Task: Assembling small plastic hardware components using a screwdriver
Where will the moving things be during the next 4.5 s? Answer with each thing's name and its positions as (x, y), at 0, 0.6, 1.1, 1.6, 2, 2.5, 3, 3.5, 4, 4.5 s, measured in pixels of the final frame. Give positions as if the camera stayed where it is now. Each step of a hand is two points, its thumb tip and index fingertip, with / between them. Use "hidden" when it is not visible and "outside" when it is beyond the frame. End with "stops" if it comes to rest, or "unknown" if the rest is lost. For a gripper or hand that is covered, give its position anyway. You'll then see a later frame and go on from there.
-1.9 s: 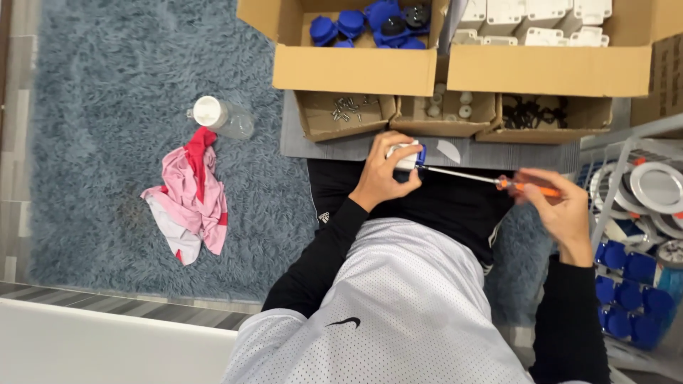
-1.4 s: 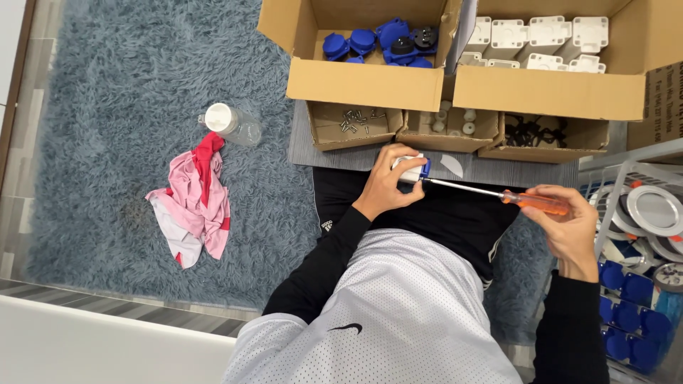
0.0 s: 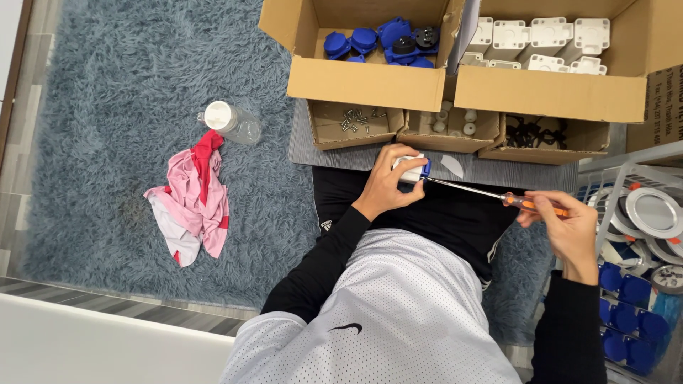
left hand: (420, 178)/(424, 161) (428, 180)/(425, 163) (421, 179)/(425, 161) (420, 178)/(425, 162) (420, 179)/(425, 162) (424, 178)/(425, 162) (426, 182)/(429, 169) (426, 176)/(430, 172) (427, 180)/(430, 176) (375, 139)/(373, 131)
right hand: (534, 199)/(528, 194) (525, 214)/(533, 205) (539, 199)/(530, 194) (530, 211)/(536, 195) (528, 209)/(535, 198) (532, 210)/(536, 199) (526, 215)/(531, 205) (521, 214)/(526, 204) (521, 216)/(527, 208) (528, 222)/(533, 207)

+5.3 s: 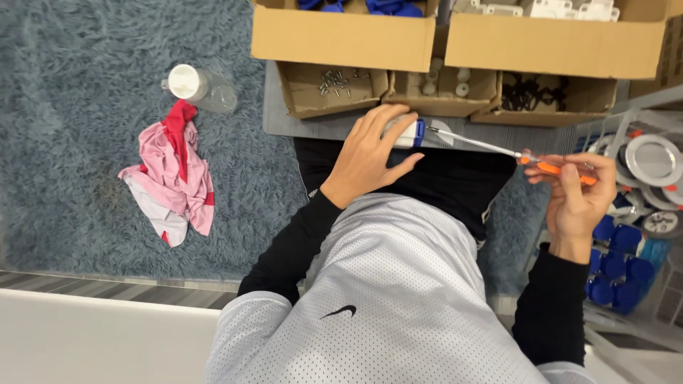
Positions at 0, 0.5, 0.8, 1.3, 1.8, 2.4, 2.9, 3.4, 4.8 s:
orange-handled screwdriver: (514, 155) (514, 158) (507, 163) (501, 161) (495, 160) (493, 164) (494, 165) stops
left hand: (421, 153)/(414, 116) (400, 149)/(416, 119) (403, 154)/(413, 136) (406, 146)/(414, 134) (421, 159)/(415, 136) (421, 159)/(414, 136) (421, 160)/(415, 136) (421, 159)/(415, 136) (415, 150)/(420, 133)
right hand: (567, 164)/(573, 161) (569, 163)/(573, 161) (557, 167)/(562, 164) (546, 163)/(549, 161) (530, 170)/(533, 162) (531, 162)/(522, 159) (531, 162)/(519, 161) (532, 163)/(520, 160) (528, 171)/(530, 160)

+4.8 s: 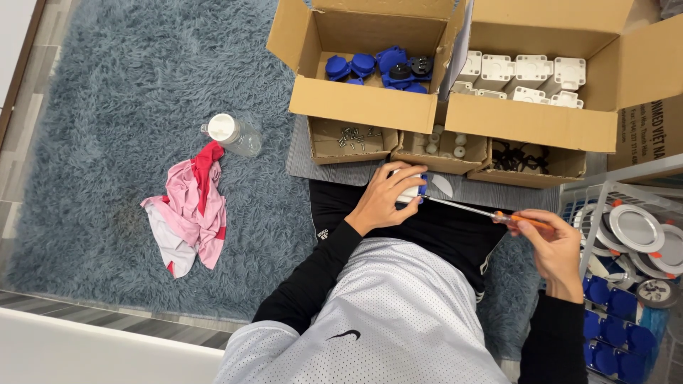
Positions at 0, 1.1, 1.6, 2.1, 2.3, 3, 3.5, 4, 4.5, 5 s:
orange-handled screwdriver: (493, 215) (492, 216) (492, 217) (492, 214) (494, 213) (498, 215) (501, 215) (503, 216) (508, 213) (510, 209)
left hand: (419, 197)/(424, 184) (417, 197)/(424, 184) (417, 197)/(423, 185) (418, 196)/(423, 184) (419, 197)/(423, 185) (423, 196)/(424, 185) (423, 194)/(426, 190) (375, 154)/(374, 149) (387, 167)/(385, 157) (422, 203)/(418, 173)
right hand: (519, 224)/(520, 215) (520, 219)/(520, 214) (520, 219)/(518, 212) (522, 216)/(520, 211) (519, 225)/(526, 213) (527, 225)/(528, 219) (534, 226)/(535, 219) (536, 228)/(536, 221) (538, 232)/(542, 220) (552, 223)/(553, 215)

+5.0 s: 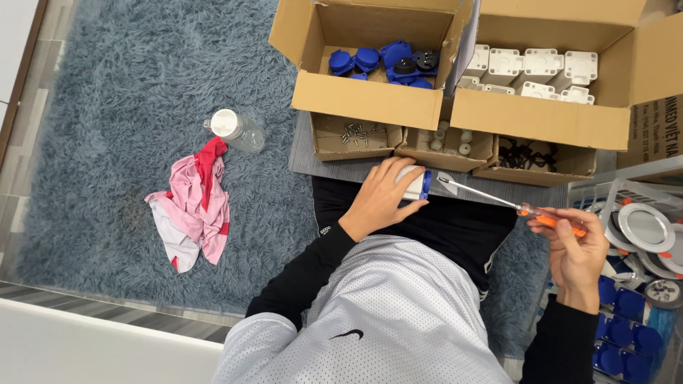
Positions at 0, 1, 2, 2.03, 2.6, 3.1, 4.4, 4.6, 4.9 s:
orange-handled screwdriver: (516, 207) (502, 215) (501, 216) stops
left hand: (426, 200)/(422, 169) (427, 200)/(424, 191) (428, 196)/(430, 186) (428, 196)/(431, 186) (426, 198)/(433, 187) stops
right hand: (560, 222)/(561, 214) (549, 224)/(550, 221) (546, 220)/(543, 218) (545, 220)/(543, 218) (532, 221)/(529, 217) (522, 237)/(528, 214) (523, 229)/(526, 211) (531, 214)/(520, 213) (525, 230)/(531, 214)

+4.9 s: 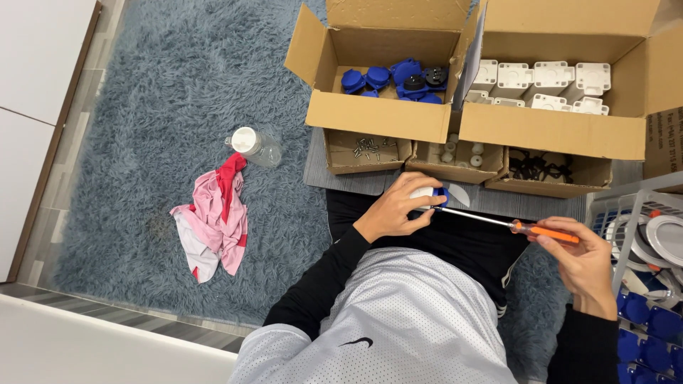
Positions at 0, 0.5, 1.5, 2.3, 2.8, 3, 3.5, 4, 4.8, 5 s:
orange-handled screwdriver: (510, 225) (508, 226) (507, 229) (505, 236) (510, 230) (511, 232) (511, 230) (518, 230) (526, 229) (525, 227)
white socket housing with blue cap: (429, 198) (429, 198) (428, 194) (430, 197) (428, 199) (428, 200) (427, 202) (426, 200) (415, 196) (415, 196)
left hand: (432, 209)/(445, 200) (431, 208)/(445, 200) (429, 205)/(444, 197) (430, 206)/(444, 199) (433, 207)/(446, 201) (432, 208)/(444, 201) (430, 207)/(441, 203) (437, 208)/(440, 202) (403, 175)/(402, 169) (385, 155)/(379, 157)
right hand: (540, 241)/(545, 226) (539, 234)/(540, 224) (547, 223)/(536, 224) (535, 237)/(537, 233) (544, 240)/(537, 230) (544, 233)/(538, 232) (547, 233)/(540, 226) (555, 239)/(551, 233) (567, 240)/(563, 235) (567, 239)/(564, 233)

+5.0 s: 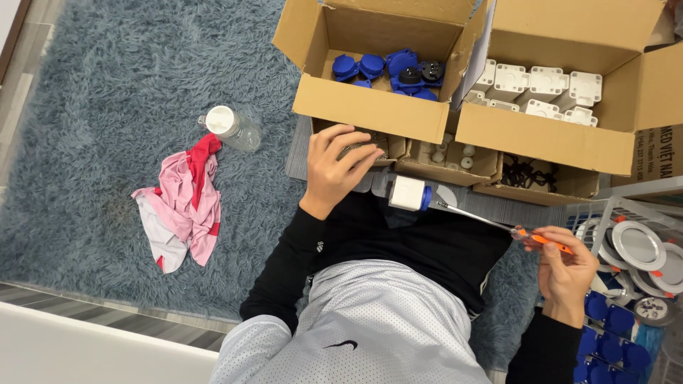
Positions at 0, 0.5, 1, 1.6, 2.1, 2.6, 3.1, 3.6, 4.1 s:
orange-handled screwdriver: (509, 228) (508, 226) (510, 229) (502, 231) (497, 229) stops
left hand: (382, 149)/(376, 151) (427, 218)/(425, 185) (425, 210)/(421, 175) (417, 214)/(423, 198) (425, 213)/(425, 197) stops
right hand: (548, 243)/(545, 237) (544, 245)/(546, 233) (553, 241)/(552, 234) (545, 241)/(546, 236) (537, 239)/(537, 235) stops

